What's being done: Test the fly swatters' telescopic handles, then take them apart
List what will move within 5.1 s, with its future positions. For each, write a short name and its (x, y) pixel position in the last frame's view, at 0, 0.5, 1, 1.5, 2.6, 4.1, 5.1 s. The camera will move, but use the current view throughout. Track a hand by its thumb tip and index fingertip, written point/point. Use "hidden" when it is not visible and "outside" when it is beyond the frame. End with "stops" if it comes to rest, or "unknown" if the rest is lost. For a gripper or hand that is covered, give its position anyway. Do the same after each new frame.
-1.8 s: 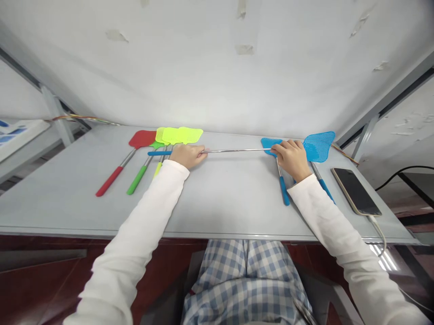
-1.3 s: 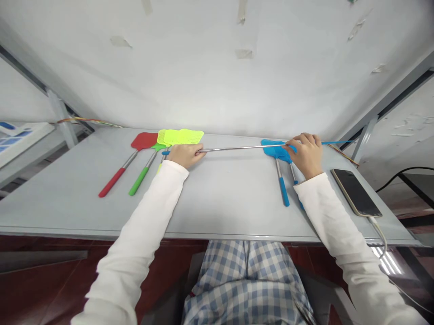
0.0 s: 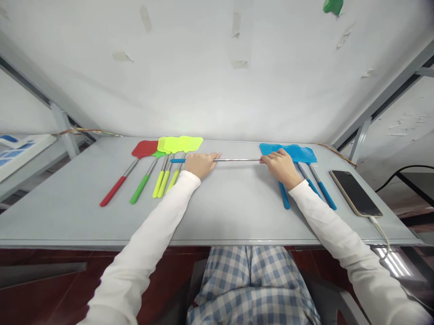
blue telescopic fly swatter: (244, 160) (235, 154) (238, 156) (239, 158) (236, 166) (239, 163) (259, 164)
left hand: (218, 156)/(211, 160) (202, 152)/(195, 157) (205, 157)/(200, 158) (207, 161)/(204, 159) (230, 161)/(224, 164) (234, 165)/(229, 168) (244, 170)/(236, 168)
right hand: (264, 159)/(262, 162) (278, 154)/(275, 153) (284, 155)/(275, 154) (284, 158)/(274, 157) (253, 169)/(248, 163) (249, 166)/(241, 162) (249, 165)/(246, 163)

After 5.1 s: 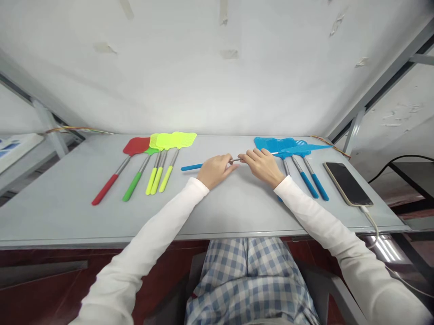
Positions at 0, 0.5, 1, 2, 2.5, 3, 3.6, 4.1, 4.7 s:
blue telescopic fly swatter: (252, 159) (254, 159) (247, 149) (224, 154) (227, 154) (238, 159) (240, 162) (237, 159) (240, 165)
left hand: (238, 165)/(230, 163) (228, 160)/(219, 164) (197, 152)/(189, 158) (191, 149)/(180, 156) (187, 148)/(178, 156) (214, 154)/(206, 158) (233, 164)/(227, 164) (212, 162)/(206, 165) (221, 165)/(216, 166)
right hand: (242, 160)/(240, 158) (251, 158)/(249, 160) (268, 147)/(266, 152) (260, 154)/(270, 160) (267, 148)/(276, 157) (257, 151)/(265, 161) (243, 158)/(250, 164) (254, 156)/(260, 153) (250, 160)/(252, 162)

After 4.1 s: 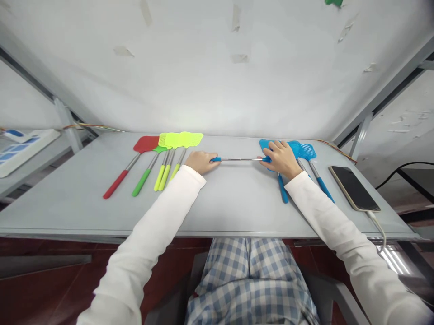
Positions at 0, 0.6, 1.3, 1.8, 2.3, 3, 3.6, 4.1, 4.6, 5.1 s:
blue telescopic fly swatter: (243, 160) (246, 166) (244, 163) (244, 164) (250, 170) (273, 167) (286, 168) (294, 168) stops
neon yellow telescopic fly swatter: (181, 158) (181, 158) (181, 158) (181, 158) (181, 158) (182, 157) (197, 158) (224, 155) (241, 159) (237, 160)
blue telescopic fly swatter: (279, 172) (279, 172) (279, 172) (279, 172) (279, 172) (279, 172) (295, 171) (300, 169) stops
left hand: (218, 161)/(212, 165) (226, 165)/(221, 166) (227, 166)/(222, 167) (229, 169)/(225, 169) (252, 175)/(244, 187) (190, 162)/(183, 157) (195, 165)/(194, 160) (215, 163)/(218, 157) (239, 162)/(233, 161) (233, 162)/(227, 165)
right hand: (260, 157)/(265, 154) (255, 161)/(258, 163) (256, 161)/(259, 157) (257, 163)/(256, 161) (261, 156)/(255, 147) (272, 170)/(273, 162) (286, 169)/(285, 162) (289, 168)/(288, 158) (247, 160)/(248, 158) (247, 161)/(247, 160)

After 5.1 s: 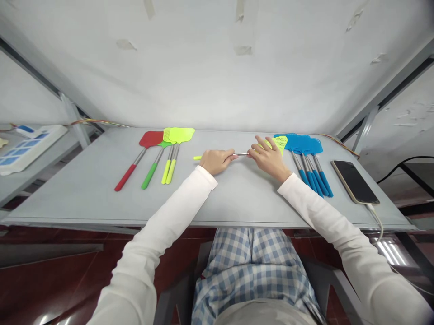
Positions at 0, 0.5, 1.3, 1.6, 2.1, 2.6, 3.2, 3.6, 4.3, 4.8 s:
neon yellow telescopic fly swatter: (241, 154) (243, 149) (258, 146) (249, 141) (237, 145) (234, 144) (244, 144) (242, 152) (242, 154) (240, 151)
left hand: (237, 156)/(231, 159) (226, 152)/(222, 154) (226, 152)/(223, 153) (199, 147)/(198, 146) (199, 145)/(195, 152) (197, 144)/(193, 150) (213, 146)/(205, 150) (225, 151)/(217, 156) (234, 157)/(229, 156) (226, 156)/(219, 155)
right hand: (251, 155)/(250, 154) (258, 149)/(257, 150) (266, 144)/(264, 147) (276, 140)/(275, 142) (272, 146)/(275, 145) (281, 142)/(281, 143) (281, 141)/(277, 145) (264, 151)/(262, 155) (256, 152)/(256, 152) (267, 148)/(263, 150)

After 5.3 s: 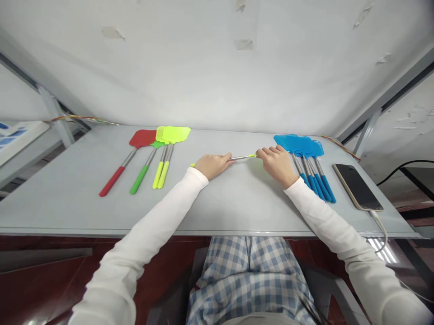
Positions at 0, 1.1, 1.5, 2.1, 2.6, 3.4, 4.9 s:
neon yellow telescopic fly swatter: (240, 158) (243, 159) (242, 158) (242, 149) (262, 158) (247, 142) (242, 146)
left hand: (233, 163)/(226, 161) (242, 162)/(236, 161) (240, 161)/(235, 162) (222, 156)/(218, 162) (242, 166)/(237, 163) (180, 146)/(176, 150) (188, 140)/(183, 142)
right hand: (262, 155)/(257, 157) (251, 157)/(247, 157) (250, 157)/(247, 157) (269, 145)/(264, 146) (246, 161)/(247, 162) (287, 141)/(285, 146) (297, 141)/(300, 150)

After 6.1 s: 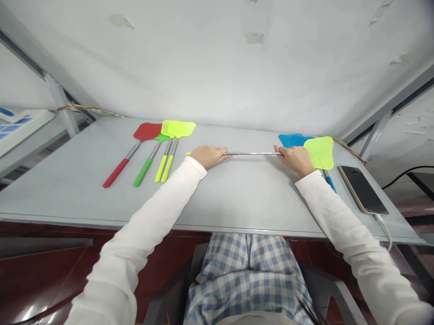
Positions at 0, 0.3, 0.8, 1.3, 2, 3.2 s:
neon yellow telescopic fly swatter: (259, 153) (257, 159) (249, 158) (246, 160) (251, 162) (276, 163)
left hand: (230, 158)/(221, 155) (237, 163)/(228, 159) (241, 160)/(232, 158) (236, 160)/(226, 160) (248, 166)/(237, 162) (200, 143)/(199, 138)
right hand: (275, 149)/(282, 156) (264, 155)/(270, 160) (257, 160)/(257, 158) (260, 163)/(263, 163) (256, 162)/(259, 163) (275, 157)/(278, 162)

